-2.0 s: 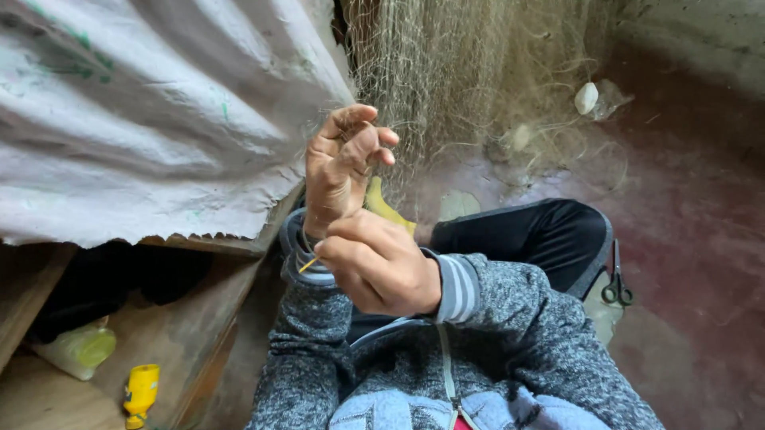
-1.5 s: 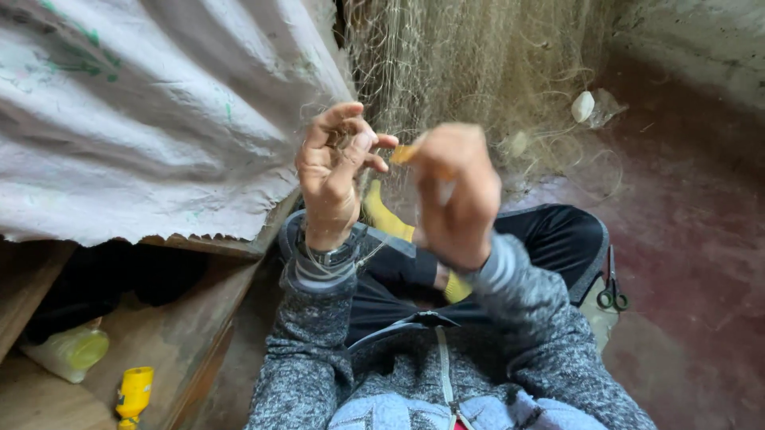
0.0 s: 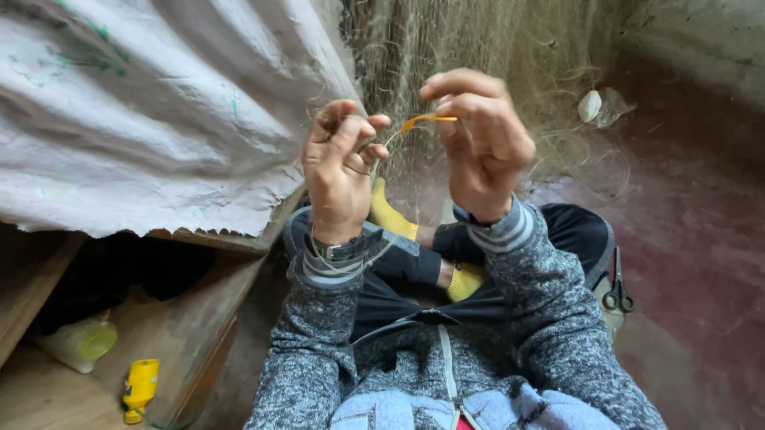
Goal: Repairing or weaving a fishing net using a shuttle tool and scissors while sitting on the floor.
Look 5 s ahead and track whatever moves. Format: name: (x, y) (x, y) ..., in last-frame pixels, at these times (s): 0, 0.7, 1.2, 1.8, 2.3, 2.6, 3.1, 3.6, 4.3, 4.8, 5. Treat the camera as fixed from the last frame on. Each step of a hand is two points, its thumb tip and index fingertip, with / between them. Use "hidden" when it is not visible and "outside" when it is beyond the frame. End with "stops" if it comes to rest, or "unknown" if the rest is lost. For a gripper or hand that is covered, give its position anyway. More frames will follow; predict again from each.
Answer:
orange netting shuttle: (424, 118) (417, 109) (464, 159) (433, 120) (440, 72) (440, 46) (461, 70) (483, 75) (498, 83) (479, 95) (471, 95)
pale nylon fishing net: (454, 72) (470, 70) (462, 73) (440, 71) (436, 59) (437, 63) (454, 49) (449, 51) (461, 46) stops
left hand: (352, 124)/(351, 108) (340, 90)/(337, 87) (347, 107)/(358, 104) (343, 116)/(353, 112) (341, 114)/(348, 114) (353, 109)/(361, 91) (365, 91)/(379, 90) (344, 87)/(362, 87) (364, 100)/(351, 123) (342, 107)/(345, 134) (344, 112)/(350, 133)
right hand: (450, 117)/(442, 116) (421, 83)/(417, 91) (484, 127)/(474, 128) (403, 123)/(399, 117) (414, 87)/(406, 92) (418, 53)/(407, 36) (433, 70)/(434, 80) (455, 71)/(461, 50) (476, 77)/(481, 57) (452, 91)/(459, 62) (449, 92)/(454, 70)

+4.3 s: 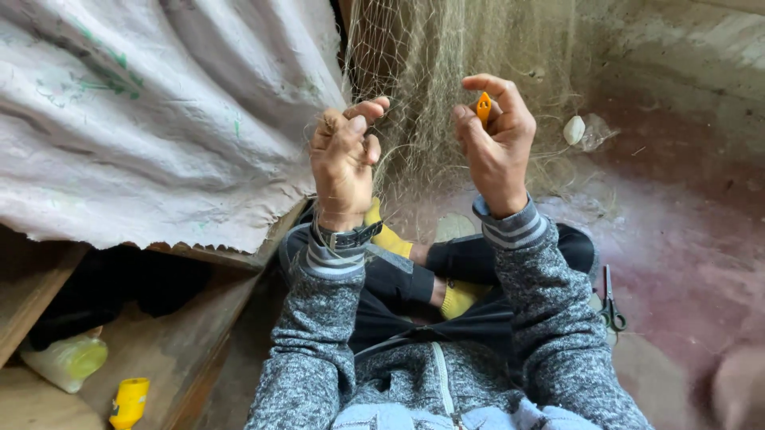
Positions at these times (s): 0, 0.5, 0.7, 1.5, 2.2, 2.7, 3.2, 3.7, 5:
orange netting shuttle: (483, 110) (466, 120) (459, 120) (428, 107) (444, 126) (437, 124) (411, 110) (405, 104) (424, 133)
pale nylon fishing net: (448, 78) (447, 77) (446, 75) (445, 78) (459, 76) (464, 67) (462, 65) (471, 57) (474, 75)
left hand: (361, 123)/(348, 144) (340, 130)/(343, 154) (342, 134)/(347, 153) (348, 136)/(357, 154) (346, 132)/(349, 162) (367, 140)/(362, 171) (367, 141)/(361, 172) (373, 150)/(369, 178) (370, 132)/(377, 138)
right hand: (463, 105)/(467, 87) (441, 117)/(447, 91) (439, 117)/(443, 98) (424, 117)/(417, 120) (436, 131)/(429, 139) (426, 120)/(425, 115) (424, 113)/(419, 110) (422, 95)/(408, 72) (434, 138)/(416, 129)

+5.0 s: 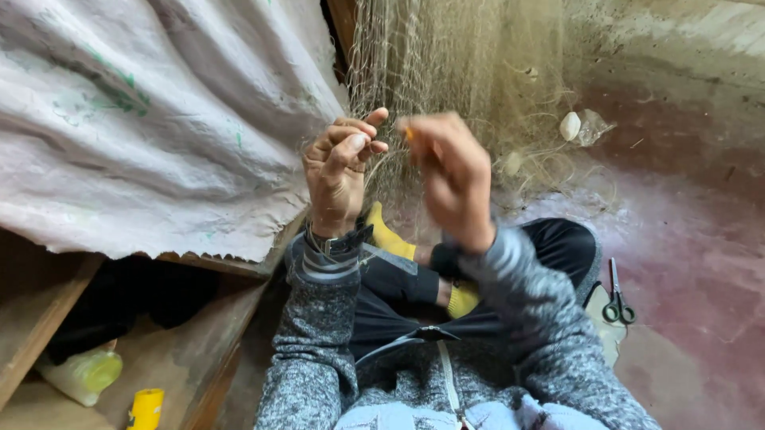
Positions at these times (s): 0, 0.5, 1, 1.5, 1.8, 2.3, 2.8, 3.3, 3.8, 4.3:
orange netting shuttle: (410, 134) (386, 113) (387, 116) (385, 118) (383, 121) (376, 128) (369, 146) (407, 118) (395, 151) (407, 143)
pale nylon fishing net: (454, 78) (453, 65) (441, 58) (438, 58) (435, 58) (437, 58) (431, 54) (423, 69) stops
left hand: (360, 137)/(367, 142) (358, 138)/(369, 145) (359, 140)/(369, 146) (362, 143)/(373, 149) (361, 143)/(372, 151) (351, 134)/(356, 141) (348, 130)/(356, 136) (323, 135)/(336, 163) (328, 135)/(337, 167) (317, 134)/(327, 162)
right hand: (420, 139)/(402, 130) (401, 100)/(388, 104) (396, 107)/(386, 110) (399, 105)/(384, 110) (391, 107)/(381, 110) (387, 127)/(374, 121) (363, 160)/(361, 161) (392, 120)/(387, 113) (373, 148)/(358, 138) (391, 144)/(376, 141)

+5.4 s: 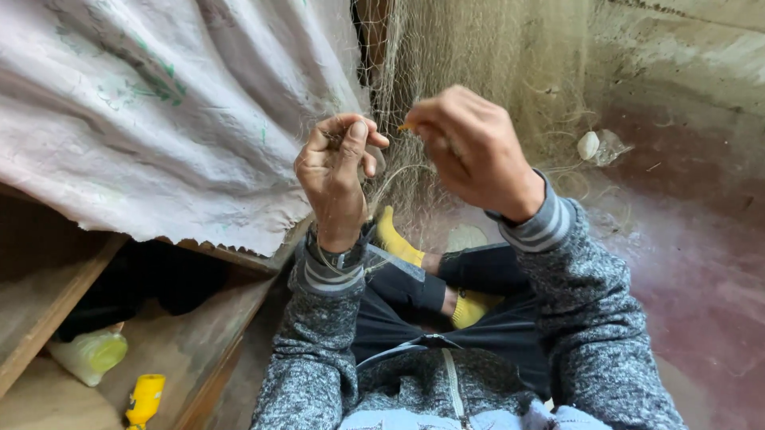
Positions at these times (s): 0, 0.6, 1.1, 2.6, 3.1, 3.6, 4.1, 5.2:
orange netting shuttle: (406, 127) (400, 129) (409, 131) (434, 140) (417, 164) (478, 177) (474, 320) (518, 401)
pale nylon fishing net: (460, 72) (449, 77) (454, 76) (465, 82) (467, 87) (450, 59) (433, 41) (427, 39)
left hand: (358, 124)/(362, 126) (353, 129)/(359, 126) (363, 130)/(369, 129) (399, 121)/(391, 98) (394, 123)/(393, 117) (285, 136)/(353, 130) (293, 131)/(346, 121) (314, 157)/(368, 121)
right hand: (433, 123)/(419, 127) (394, 125)/(385, 125) (397, 133)/(392, 109) (423, 149)/(413, 142) (406, 164)/(398, 165) (449, 154)/(448, 146) (415, 175)/(412, 177) (668, 264)/(678, 252)

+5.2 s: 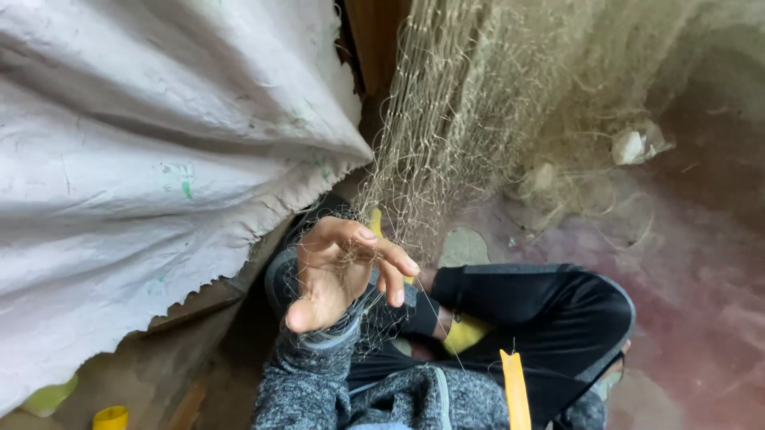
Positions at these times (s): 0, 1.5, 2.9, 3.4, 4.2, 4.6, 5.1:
black-handled scissors: hidden (435, 320) (648, 345) (637, 333) hidden hidden hidden
pale nylon fishing net: (478, 102) (472, 168) (527, 152) (491, 235) (480, 278) (447, 251) (479, 244)
left hand: (280, 329)/(367, 241) (337, 422)/(380, 292) (212, 266)/(262, 228) (247, 363)/(281, 287) (294, 381)/(318, 304) (303, 277)/(287, 242) (397, 296)/(375, 267)
right hand: (686, 287)/(700, 275) (462, 329)/(458, 292) (633, 342)/(641, 338) (638, 341)/(642, 337) (340, 423)/(336, 420) outside outside

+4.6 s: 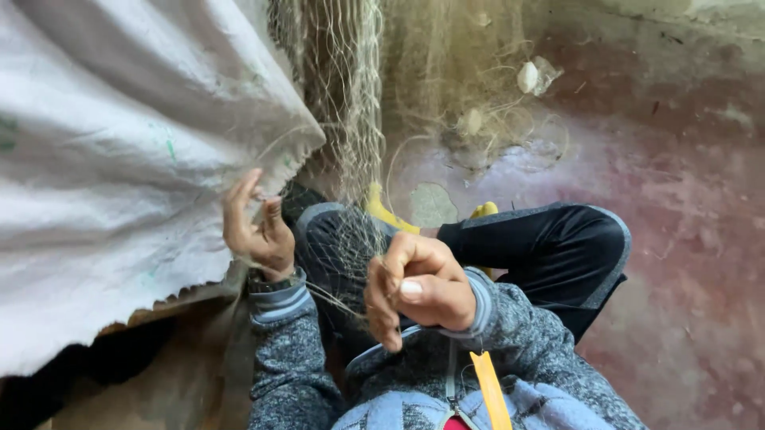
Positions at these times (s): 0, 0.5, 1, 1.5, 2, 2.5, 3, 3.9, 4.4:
pale nylon fishing net: (388, 102) (410, 85) (438, 93) (443, 97) (451, 84) (459, 70) (451, 73) (449, 67) (461, 85)
left hand: (281, 198)/(258, 176) (368, 200)/(341, 178) (323, 197)/(385, 153) (325, 258)/(407, 217) (233, 255)/(276, 186) (282, 199)/(385, 133) (338, 196)/(350, 190) (351, 198)/(361, 212) (323, 210)/(370, 170)
right hand: (403, 288)/(397, 293) (328, 302)/(315, 313) (358, 349)/(368, 280) (386, 262)/(359, 247) (571, 137)/(512, 106) (574, 141)/(489, 130) (591, 148)/(518, 122) (585, 121)/(477, 75) (605, 141)/(528, 99)

